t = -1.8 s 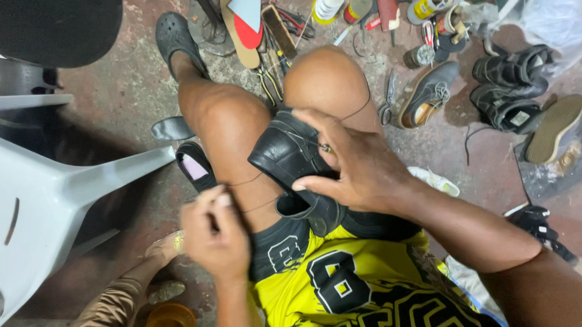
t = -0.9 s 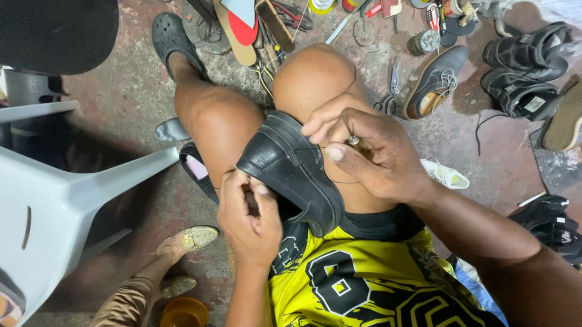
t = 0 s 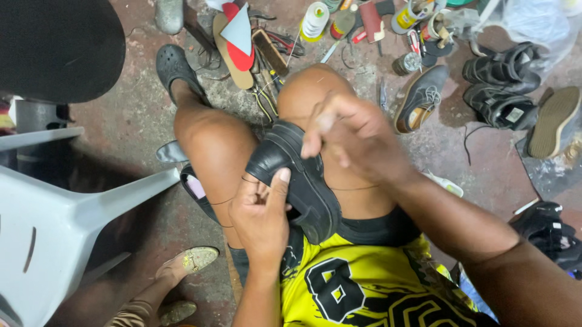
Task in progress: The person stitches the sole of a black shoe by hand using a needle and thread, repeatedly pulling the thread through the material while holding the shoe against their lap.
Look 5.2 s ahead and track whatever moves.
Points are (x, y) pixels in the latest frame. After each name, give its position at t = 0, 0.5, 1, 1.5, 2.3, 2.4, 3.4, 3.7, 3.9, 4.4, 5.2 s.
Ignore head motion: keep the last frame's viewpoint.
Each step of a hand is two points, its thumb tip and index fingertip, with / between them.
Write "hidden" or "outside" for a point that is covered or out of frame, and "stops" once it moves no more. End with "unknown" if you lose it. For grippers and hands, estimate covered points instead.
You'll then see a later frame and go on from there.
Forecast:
black leather shoe: (296, 177) (299, 165) (292, 162) (291, 157) (288, 173) (286, 174) (303, 156) (297, 164) (296, 169) (286, 162) (279, 170)
wooden-handled stitching awl: (335, 145) (326, 148) (318, 150) (310, 144) hidden hidden (339, 135) hidden hidden hidden (361, 100)
black stitching thread: (350, 188) (361, 133) (341, 119) (341, 119) (341, 119) (341, 119) (282, 180) (232, 204) (229, 210) (225, 209) (339, 130)
left hand: (285, 170)/(277, 157) (290, 167)/(283, 155) (284, 162)/(285, 156) (288, 161)/(289, 159) (282, 167)/(285, 157) (278, 172)/(282, 159) (244, 186)/(259, 188) (280, 178)/(280, 166) (285, 175)/(287, 173) (279, 170)/(280, 170) (263, 186)/(264, 176)
right hand: (318, 121)/(322, 128) (440, 105)/(425, 120) (331, 159)/(309, 140) (332, 158)/(308, 135) (296, 148)/(280, 147) (293, 148)/(273, 147) (337, 148)/(345, 135) (339, 158)/(334, 146) (341, 158)/(334, 153) (327, 170)/(312, 149) (348, 127)/(386, 96)

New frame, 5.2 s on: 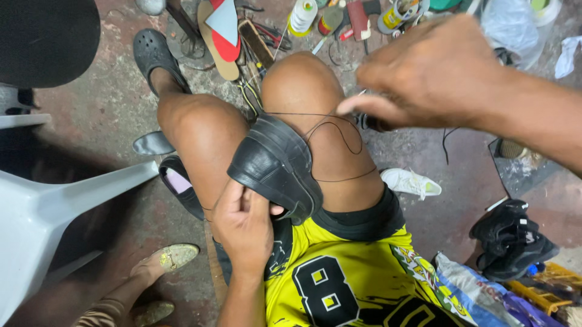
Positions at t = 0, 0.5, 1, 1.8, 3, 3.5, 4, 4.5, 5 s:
black leather shoe: (276, 166) (277, 147) (301, 144) (290, 144) (270, 158) (278, 163) (279, 164) (285, 171) (273, 175)
wooden-handled stitching awl: (362, 94) (368, 129) (364, 141) hidden (307, 134) (302, 105) (295, 72) (289, 100) (331, 105)
black stitching thread: (336, 127) (334, 126) (332, 110) (337, 94) (229, 183) (343, 179) (343, 180) (358, 186) (365, 180)
left hand: (259, 182)/(260, 172) (327, 160)/(315, 148) (276, 162)/(270, 129) (332, 172)/(265, 114) (183, 212)/(173, 215) (251, 179)/(245, 191) (252, 178)/(242, 199) (256, 190)/(251, 207) (261, 209)/(233, 229)
right hand: (348, 122)/(387, 91) (347, 151)/(383, 127) (339, 162)/(341, 152) unknown

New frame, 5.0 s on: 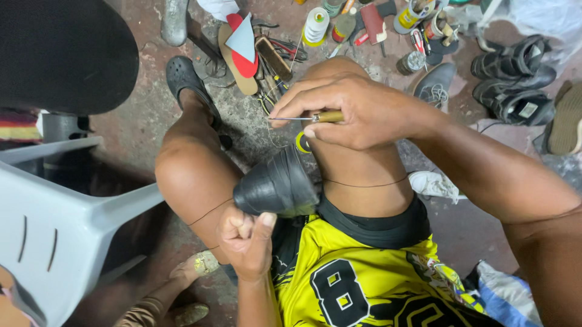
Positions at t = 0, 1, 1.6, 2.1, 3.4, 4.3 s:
black leather shoe: (277, 184) (247, 224) (278, 165) (300, 163) (285, 170) (271, 170)
wooden-handled stitching awl: (318, 117) (291, 180) (495, 87) (342, 157) (326, 156) hidden
black stitching thread: (359, 185) (245, 185) (361, 166) (357, 115) (313, 114) (317, 126)
left hand: (268, 217)/(244, 236) (221, 253)/(205, 249) (271, 199)/(246, 218) (267, 185)/(271, 197) (274, 184)/(265, 193) (268, 209)/(266, 217)
right hand: (309, 136)/(277, 127) (291, 187)/(283, 183) (448, 110)/(445, 86) (311, 186)/(320, 133) (307, 166)/(320, 173) (271, 174)/(286, 175)

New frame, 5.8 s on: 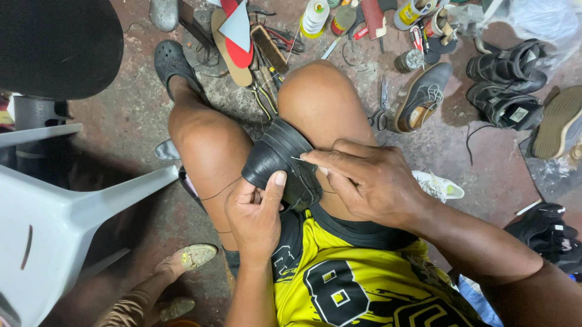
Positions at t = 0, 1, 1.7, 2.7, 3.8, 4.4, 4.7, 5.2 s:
black leather shoe: (282, 163) (272, 166) (292, 161) (276, 166) (271, 163) (270, 155) (279, 156) (267, 159)
wooden-handled stitching awl: (307, 161) hidden (350, 137) hidden (337, 111) (328, 138) (324, 150) (318, 171)
black stitching thread: (218, 192) (218, 192) (274, 193) (218, 196) (306, 136) (340, 191) (340, 189) (280, 174)
left hand: (280, 175)/(279, 167) (279, 174)/(281, 167) (244, 216)/(244, 215) (279, 175)/(283, 179) (266, 177)/(274, 169) (302, 172)/(284, 159) (302, 174)/(281, 157) (243, 162)/(236, 160)
right hand: (329, 174)/(308, 155) (297, 164)/(297, 157) (339, 151)/(346, 140) (317, 160)/(304, 155) (318, 138)/(360, 107) (320, 167)/(353, 145) (321, 165)/(355, 143) (289, 197)/(300, 167)

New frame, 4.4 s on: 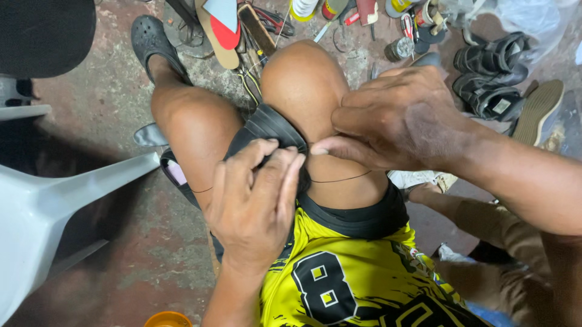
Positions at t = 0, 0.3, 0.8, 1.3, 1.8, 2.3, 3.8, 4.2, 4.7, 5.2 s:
black leather shoe: (268, 141) (279, 141) (265, 145) (265, 145) (265, 145) (265, 145) (267, 158) (259, 153) (278, 147) (274, 151)
wooden-handled stitching awl: (328, 124) (323, 138) (316, 160) (328, 165) (301, 156) (340, 162) (328, 149) (300, 143) (325, 128) (320, 134)
black stitching thread: (336, 181) (338, 178) (274, 163) (267, 145) (263, 138) (293, 158) (293, 164) (242, 203) (270, 201) (240, 169)
left hand: (300, 159)/(283, 145) (302, 162)/(281, 143) (238, 148)/(230, 146) (211, 155)/(208, 138) (215, 155)/(212, 137) (266, 159)/(259, 128) (237, 191)/(233, 191) (182, 217)/(178, 231) (242, 194)/(230, 220) (219, 193)/(207, 178)
right hand: (320, 154)/(353, 132) (321, 152)/(355, 130) (286, 186)/(297, 155) (300, 166)/(307, 159) (287, 162)/(291, 147) (308, 170)/(316, 165) (303, 185)/(293, 129) (270, 175)/(266, 130) (291, 156)/(291, 116) (284, 165)/(286, 124)

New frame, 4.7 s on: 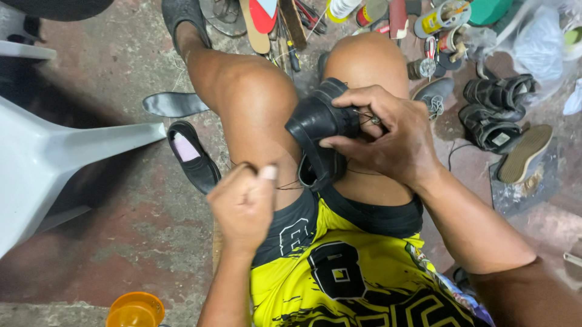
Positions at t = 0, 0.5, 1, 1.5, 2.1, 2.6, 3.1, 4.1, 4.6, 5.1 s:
black leather shoe: (320, 130) (319, 133) (319, 132) (310, 144) (314, 154) (291, 154) (302, 132) (307, 130) stops
wooden-handled stitching awl: (373, 119) (370, 123) (388, 132) hidden hidden (398, 141) (419, 138) (370, 135) (349, 134) (378, 132)
black stitching thread: (289, 185) (271, 147) (231, 157) (388, 145) (404, 148) (222, 179) (386, 176) (441, 147) (256, 186) (355, 181)
left hand: (266, 173)/(249, 198) (249, 167)/(242, 148) (306, 146)/(309, 147) (296, 152)/(307, 150) (304, 172)/(292, 178) (283, 171)/(269, 179) (293, 154)/(292, 161) (289, 151)/(285, 167) (206, 164)/(216, 184) (286, 147)/(276, 145)
right hand: (328, 142)/(341, 100) (324, 149)/(338, 106) (355, 172)/(372, 81) (342, 88)/(317, 75) (427, 97)/(414, 108) (376, 185)/(353, 111) (393, 152)/(395, 153) (544, 130)/(574, 82) (337, 146)/(353, 133) (355, 139)/(369, 138)

